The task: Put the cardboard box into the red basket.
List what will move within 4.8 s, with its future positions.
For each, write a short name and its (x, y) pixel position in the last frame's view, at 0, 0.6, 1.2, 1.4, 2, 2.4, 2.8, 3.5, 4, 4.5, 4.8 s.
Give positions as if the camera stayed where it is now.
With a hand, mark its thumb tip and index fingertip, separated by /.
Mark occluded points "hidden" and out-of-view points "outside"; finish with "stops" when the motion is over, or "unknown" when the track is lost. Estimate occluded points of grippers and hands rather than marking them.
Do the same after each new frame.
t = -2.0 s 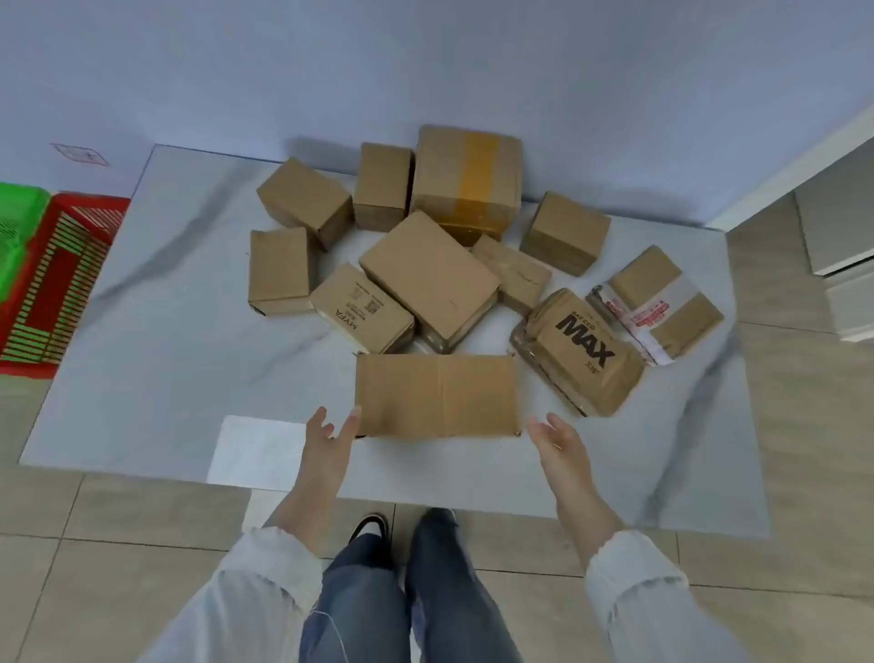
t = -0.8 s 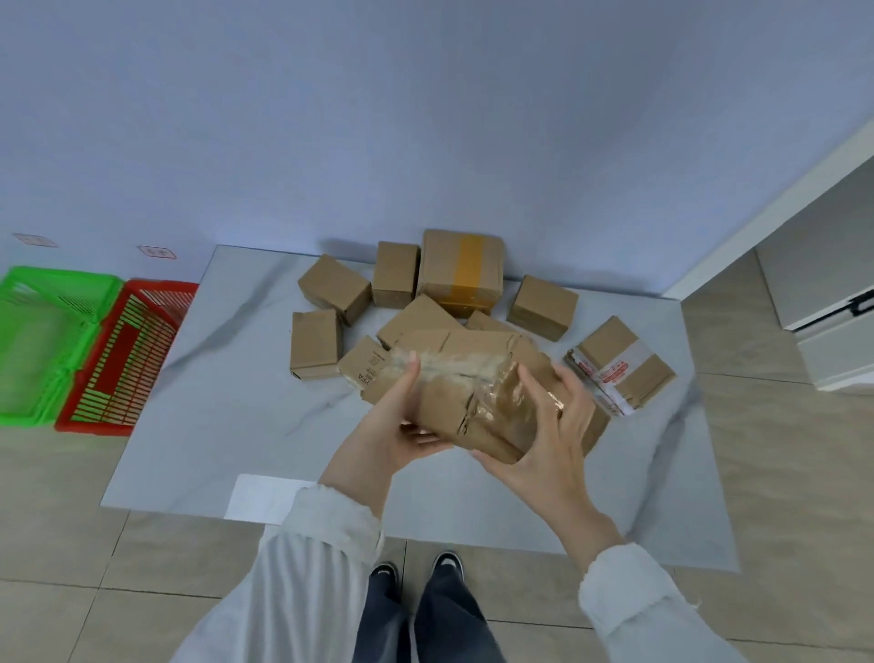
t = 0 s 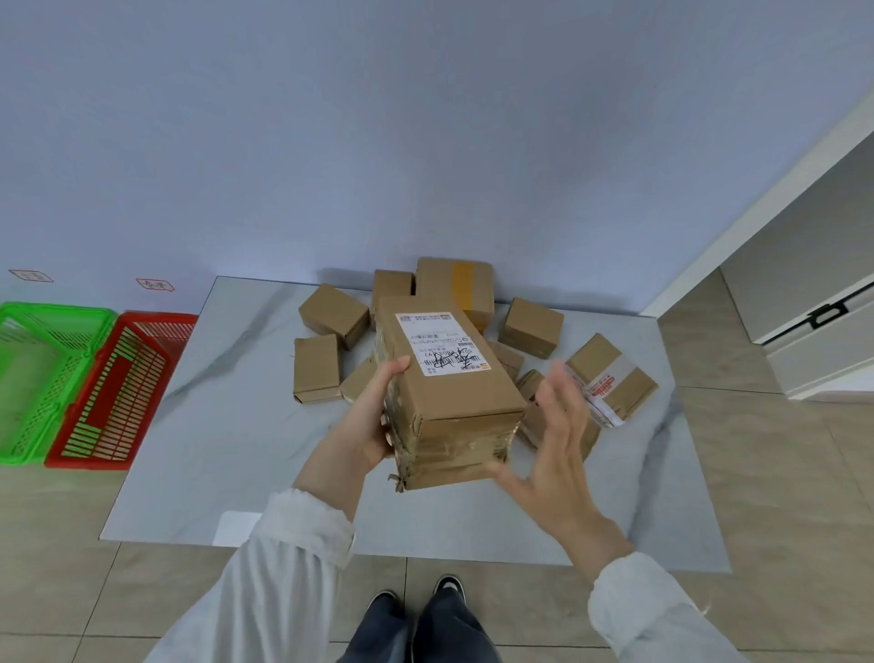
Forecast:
long cardboard box with white label: (445, 390) (468, 380) (466, 442) (455, 400) (492, 371) (492, 385) (484, 389) (300, 422) outside outside outside
left hand: (416, 360)/(413, 376) (407, 329)/(379, 319) (394, 372)/(403, 376) (380, 365)/(381, 358) (417, 418)/(407, 408) (447, 384)/(447, 360) (453, 403)/(439, 384) (240, 462)/(287, 434) outside outside outside
right hand: (476, 447)/(534, 363) (525, 408)/(500, 371) (540, 404)/(511, 373) (625, 369)/(599, 361) (494, 419)/(529, 388) (523, 416)/(513, 384) (538, 399)/(496, 395) (356, 412)/(316, 436) outside outside outside

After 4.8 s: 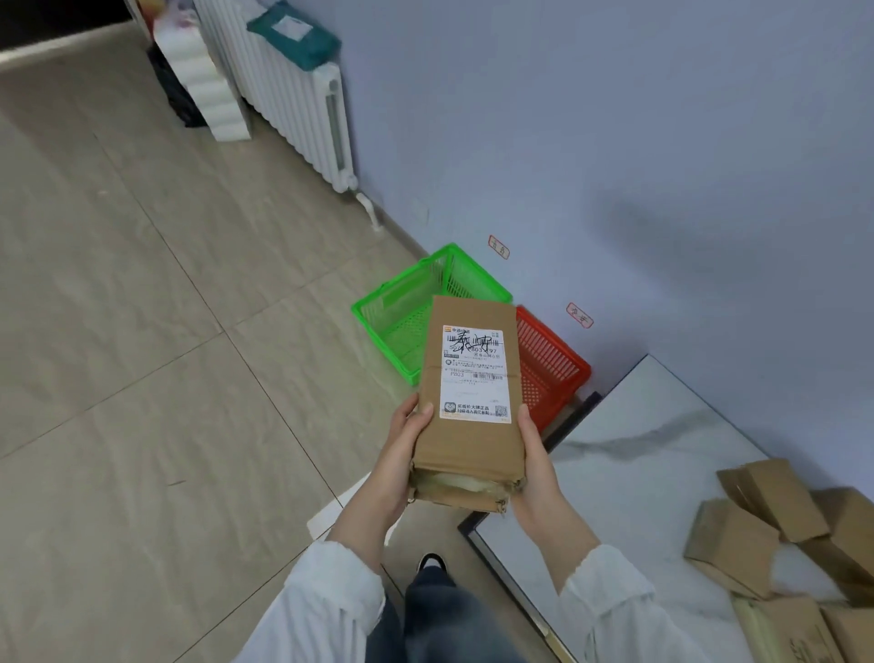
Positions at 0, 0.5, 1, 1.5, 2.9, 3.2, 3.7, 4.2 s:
long cardboard box with white label: (470, 399) (474, 345) (506, 357) (503, 375) (496, 378) (498, 373) stops
left hand: (438, 405)/(429, 393) (445, 326)/(446, 328) (488, 332)/(489, 333) (486, 362)/(490, 356) (492, 376)/(491, 360) (496, 369)/(494, 356) (507, 331)/(514, 333) (516, 348)/(521, 356)
right hand: (515, 405)/(484, 401) (484, 338)/(480, 334) (519, 354)/(524, 355) (505, 386)/(509, 382) (505, 358)/(512, 352) (505, 355)/(517, 349) (523, 336)/(531, 335) (529, 364)/(537, 371)

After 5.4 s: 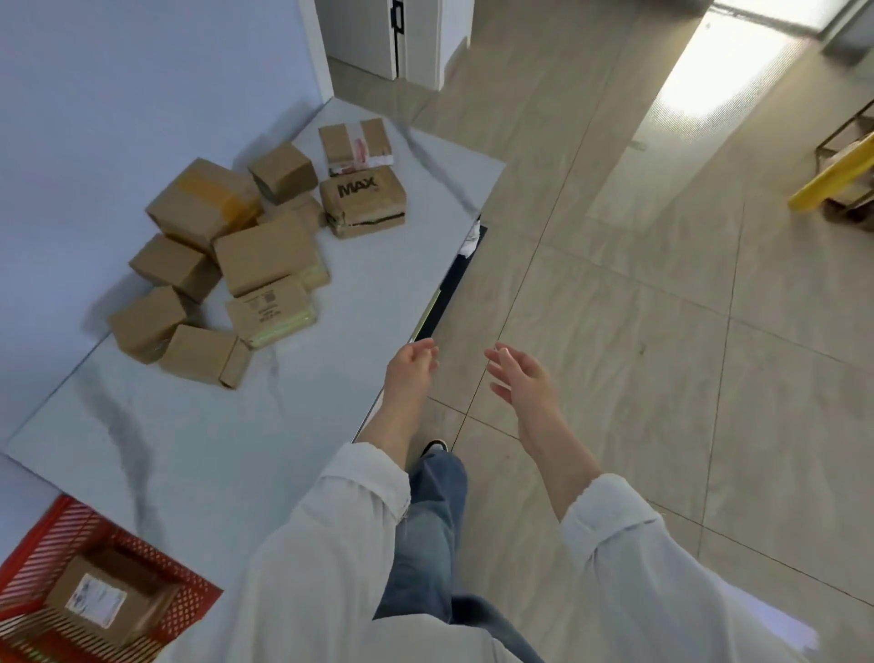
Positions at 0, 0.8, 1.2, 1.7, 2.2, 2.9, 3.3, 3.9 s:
cardboard box printed MAX: (363, 201) (363, 201) (363, 201) (365, 207) (381, 237) (333, 165) (307, 113) (300, 102)
left hand: (425, 350)/(435, 341) (468, 173)/(469, 177) (391, 157)/(390, 161) (330, 167)/(325, 176) (329, 188)/(320, 206) (274, 100)/(290, 129) (275, 69)/(257, 66) (243, 15)/(236, 60)
right hand: (501, 351)/(491, 345) (531, 149)/(521, 151) (458, 117)/(453, 126) (395, 137)/(405, 152) (382, 192)/(395, 199) (356, 88)/(339, 71) outside/(319, 13) outside

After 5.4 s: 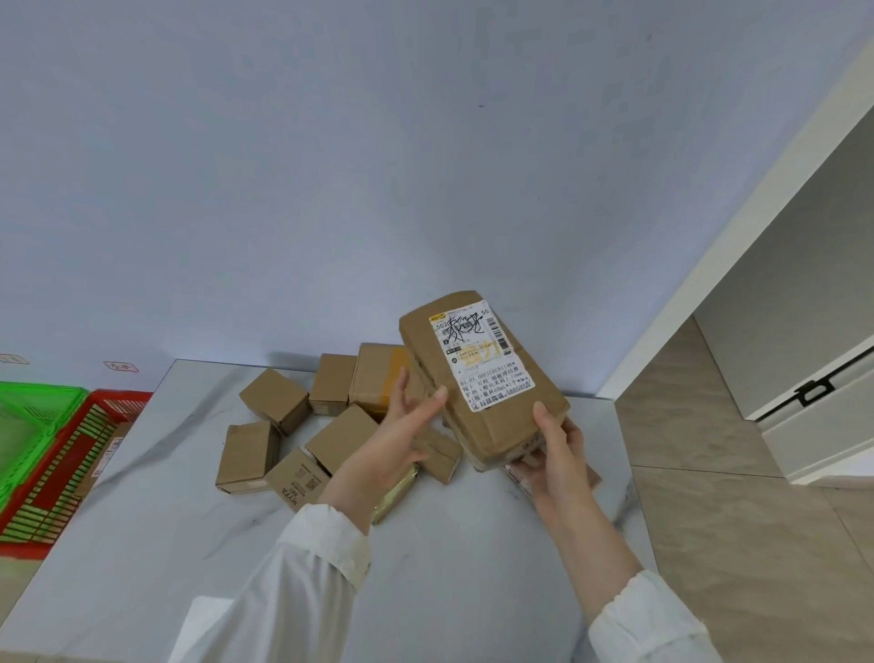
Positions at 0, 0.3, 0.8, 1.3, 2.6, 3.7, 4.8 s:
cardboard box printed MAX: (482, 379) (461, 381) (422, 406) (337, 440) outside outside (171, 457)
left hand: (453, 391)/(409, 365) (450, 411)/(404, 362) (395, 425)/(376, 392) (306, 465)/(299, 434) outside outside (142, 487)/(146, 464)
right hand: (528, 405)/(538, 407) (508, 422)/(519, 416) (454, 441)/(464, 423) (381, 461)/(383, 446) outside outside (159, 473)/(182, 469)

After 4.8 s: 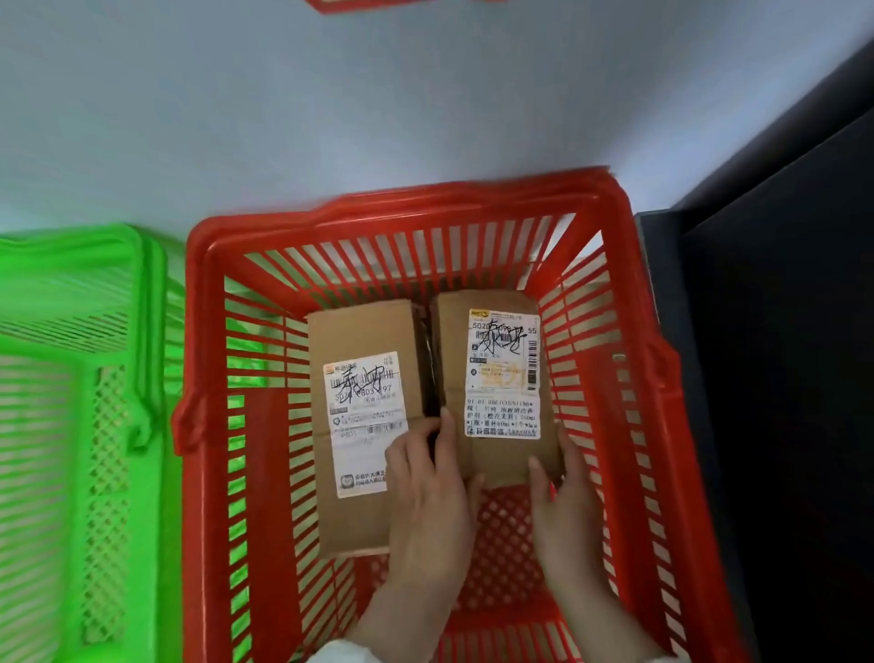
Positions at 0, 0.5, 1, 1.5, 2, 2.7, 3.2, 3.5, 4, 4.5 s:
left hand: (483, 489)/(448, 423) (495, 349)/(493, 297) (496, 352)/(491, 301) outside/(447, 560) unknown
right hand: (525, 449)/(551, 415) (486, 407)/(517, 366) (482, 407)/(513, 369) outside/(597, 631) unknown

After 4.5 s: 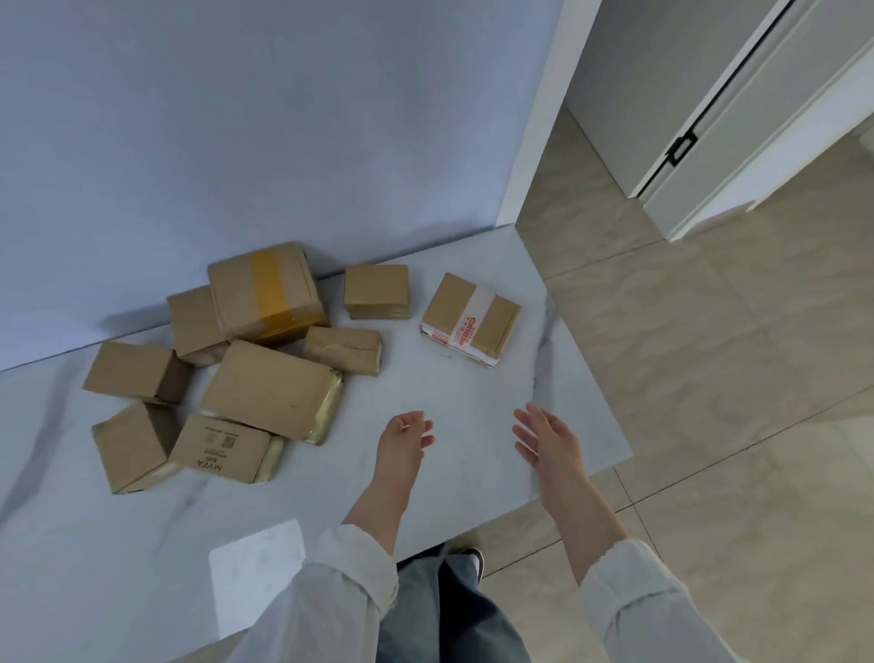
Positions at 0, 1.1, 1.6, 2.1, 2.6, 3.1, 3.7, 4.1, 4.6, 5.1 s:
cardboard box with red-printed white tape: (470, 319) (476, 326) (461, 278) (422, 300) (362, 283) (383, 294) (342, 281) (354, 291) (390, 362) (394, 310)
left hand: (419, 414)/(426, 414) (439, 294)/(430, 303) (465, 270)/(388, 298) (394, 348)/(367, 320) (353, 296)/(329, 295) (348, 340)/(326, 295) (309, 296)/(282, 294) (310, 326)/(280, 320) (254, 355)/(286, 342) (334, 386)/(312, 369)
right hand: (528, 405)/(522, 405) (496, 320)/(512, 318) (486, 277)/(517, 270) (449, 320)/(495, 303) (360, 365)/(441, 264) (380, 337)/(428, 251) (408, 306)/(452, 249) (429, 299)/(439, 263) (451, 306)/(433, 286) (416, 369)/(425, 313)

